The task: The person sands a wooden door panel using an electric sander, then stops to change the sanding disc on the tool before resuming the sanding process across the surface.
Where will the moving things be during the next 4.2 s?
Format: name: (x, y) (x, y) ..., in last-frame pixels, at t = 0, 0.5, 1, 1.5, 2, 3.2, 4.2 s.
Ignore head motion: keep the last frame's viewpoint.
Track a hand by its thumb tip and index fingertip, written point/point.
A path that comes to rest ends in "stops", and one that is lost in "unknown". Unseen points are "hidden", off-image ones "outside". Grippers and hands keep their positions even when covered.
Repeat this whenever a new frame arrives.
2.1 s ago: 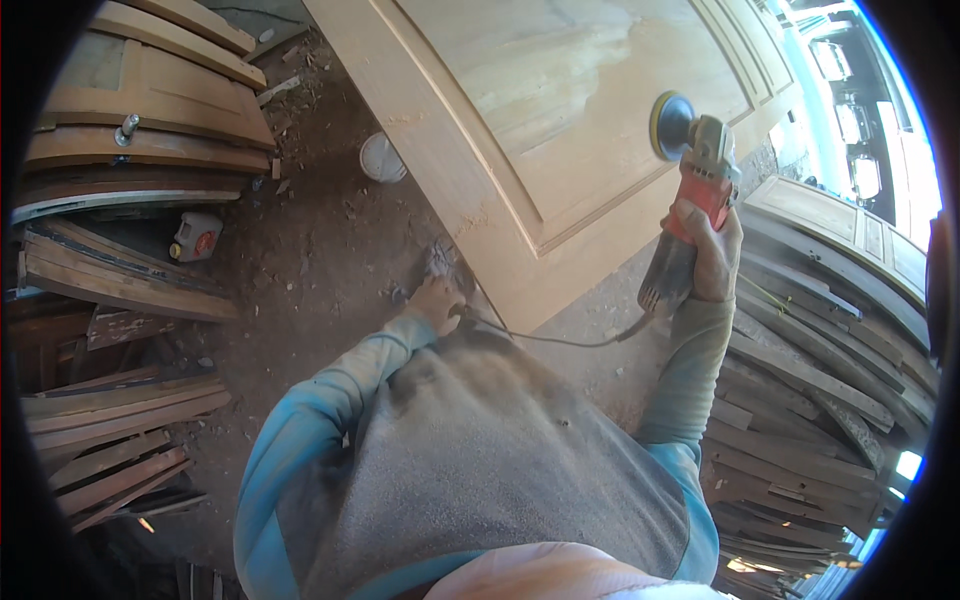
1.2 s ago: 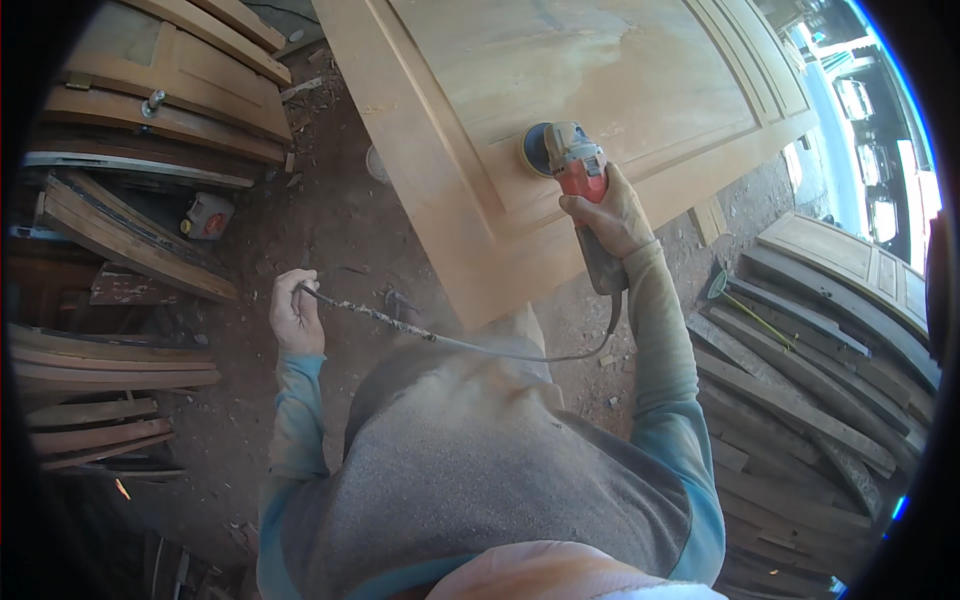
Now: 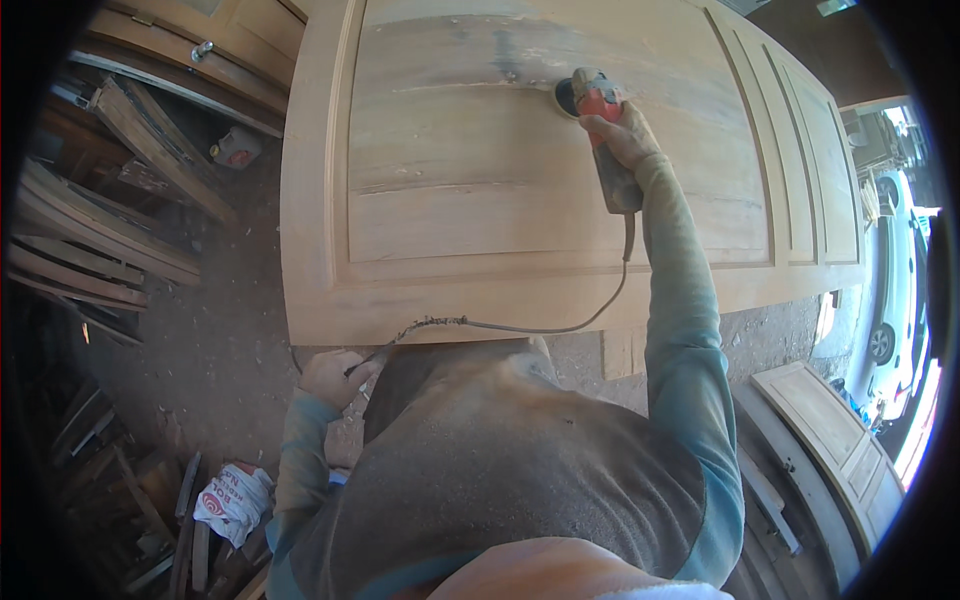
red and grey electric disc sander: (600, 117) (610, 102) (553, 99) (659, 119) (724, 135) (758, 169) (697, 107)
sander's taped power cord: (487, 325) (545, 345) (542, 348) (619, 311) (667, 301) (695, 312) (686, 278)
left hand: (372, 375)/(363, 373) (399, 353)/(392, 347) (414, 352)/(407, 335) (323, 227)/(285, 210) (302, 216)/(275, 218) (296, 219)/(271, 229) (302, 212)/(284, 223)
right hand: (585, 123)/(593, 116) (592, 102)/(606, 103) (529, 104)/(545, 100) (642, 118)/(653, 128) (711, 125)/(714, 134) (749, 157)/(752, 169) (681, 103)/(688, 113)

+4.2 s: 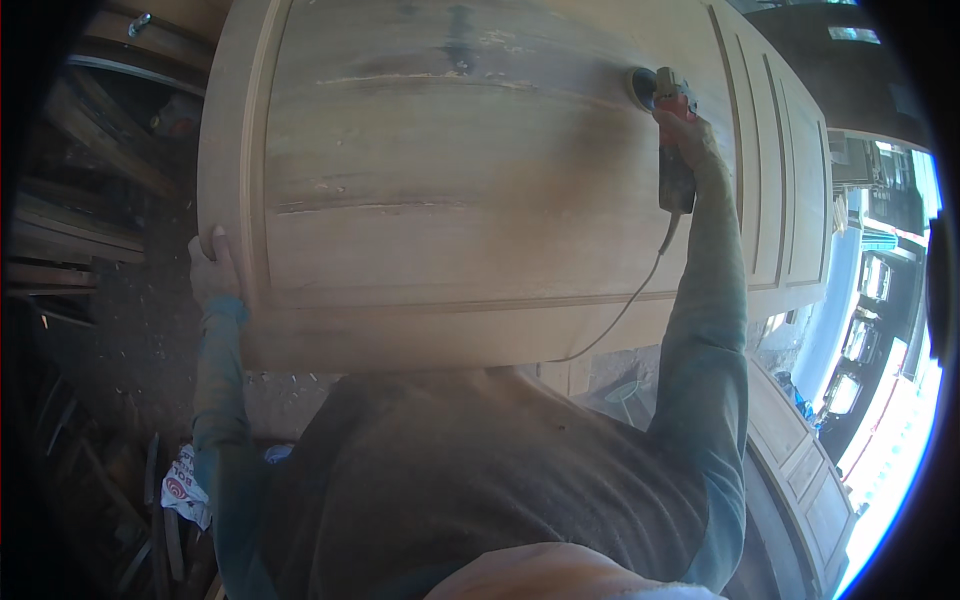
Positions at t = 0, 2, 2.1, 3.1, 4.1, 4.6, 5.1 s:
red and grey electric disc sander: (675, 117) (689, 90) (682, 90) (549, 26) (500, 56) (494, 99) (482, 53)
sander's taped power cord: (630, 303) (651, 277) (651, 286) (611, 254) (598, 277) (593, 297) (573, 286)
right hand: (656, 111)/(662, 119) (665, 78)/(669, 87) (659, 80)/(664, 86) (529, 37)/(545, 35) (483, 77)/(497, 62) (483, 105)/(497, 88) (453, 77)/(472, 65)

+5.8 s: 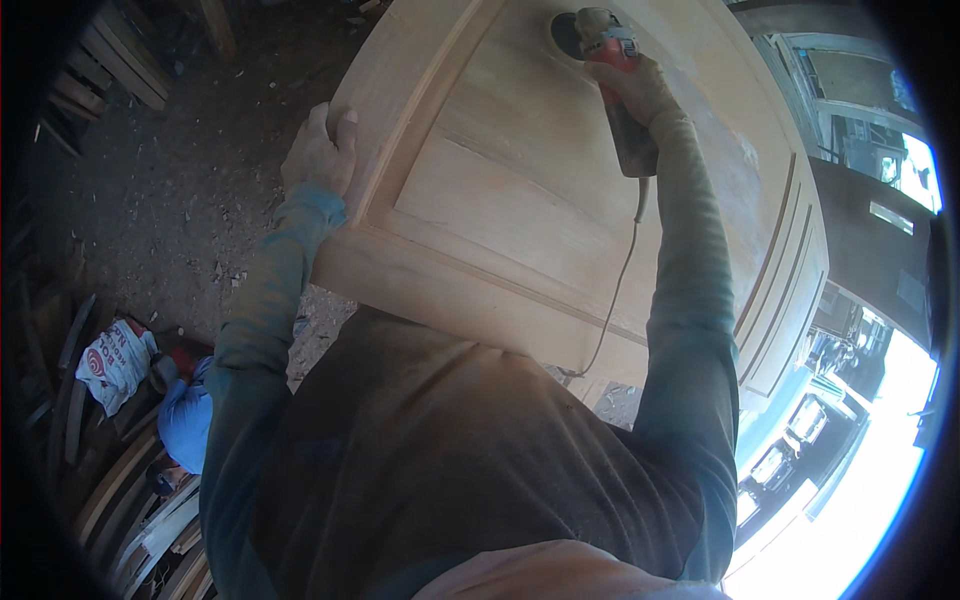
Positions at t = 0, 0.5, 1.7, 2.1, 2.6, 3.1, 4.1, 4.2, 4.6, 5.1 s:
red and grey electric disc sander: (614, 66) (593, 129) (696, 240) (649, 171) (614, 97) (609, 88) (562, 75) (558, 74) (578, 77) (605, 84)
sander's taped power cord: (614, 304) (581, 329) (621, 360) (609, 342) (594, 306) (595, 308) (583, 305) (580, 317) (573, 302) (588, 307)
left hand: (350, 114)/(324, 106) (345, 119)/(321, 105) (582, 144)/(588, 85) (517, 115)/(520, 59) (369, 80)/(336, 57) (374, 74)/(347, 72) stops
right hand: (583, 73)/(594, 70) (563, 123)/(578, 123) (694, 229)/(691, 232) (637, 158)/(642, 167) (593, 93)/(616, 101) (590, 87)/(611, 94) (545, 79)/(568, 81) (545, 82)/(570, 84) (561, 75)/(581, 82) (577, 78)/(598, 87)

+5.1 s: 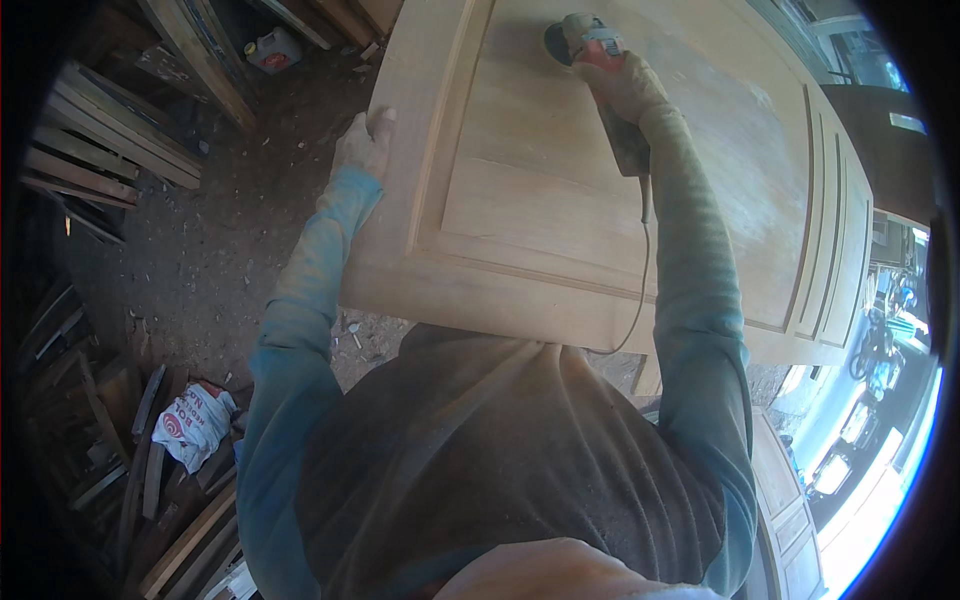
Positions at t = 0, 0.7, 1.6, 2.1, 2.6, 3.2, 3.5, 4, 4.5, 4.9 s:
red and grey electric disc sander: (602, 67) (707, 154) (573, 104) (573, 101) (666, 139) (679, 128) (742, 196) (686, 120) (677, 115) (659, 103)
sander's taped power cord: (643, 285) (677, 317) (608, 303) (601, 299) (618, 307) (622, 301) (649, 326) (630, 297) (630, 292) (628, 288)
left hand: (387, 114)/(361, 116) (575, 116)/(558, 61) (407, 55)/(384, 56) (405, 53)/(392, 56) (402, 54)/(391, 56) (395, 53)/(387, 56) (396, 55)/(389, 58) (400, 51)/(391, 56) stops
right hand: (573, 69)/(596, 72) (692, 142)/(696, 145) (544, 104)/(575, 106) (548, 97)/(580, 101) (647, 121)/(654, 136) (660, 107)/(669, 121) (737, 169)/(739, 185) (668, 99)/(678, 118) (656, 93)/(664, 111) (630, 87)/(646, 102)

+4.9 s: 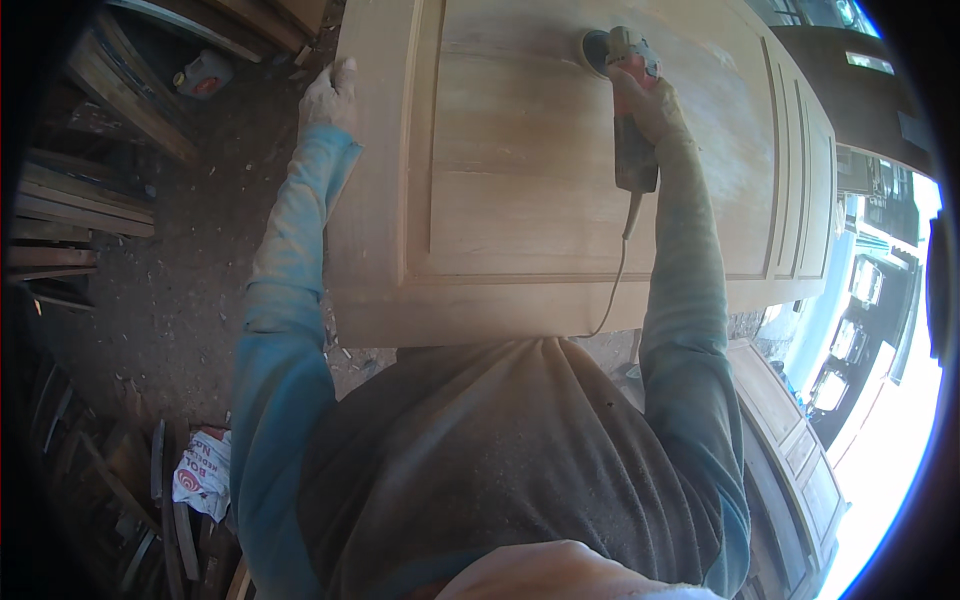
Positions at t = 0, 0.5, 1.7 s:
red and grey electric disc sander: (631, 84) (564, 70) (745, 176)
sander's taped power cord: (619, 273) (601, 273) (683, 299)
left hand: (349, 60)/(339, 63) (342, 60)/(339, 65) (527, 93)/(489, 38)
right hand: (603, 72)/(616, 82) (538, 69)/(564, 71) (744, 166)/(743, 168)

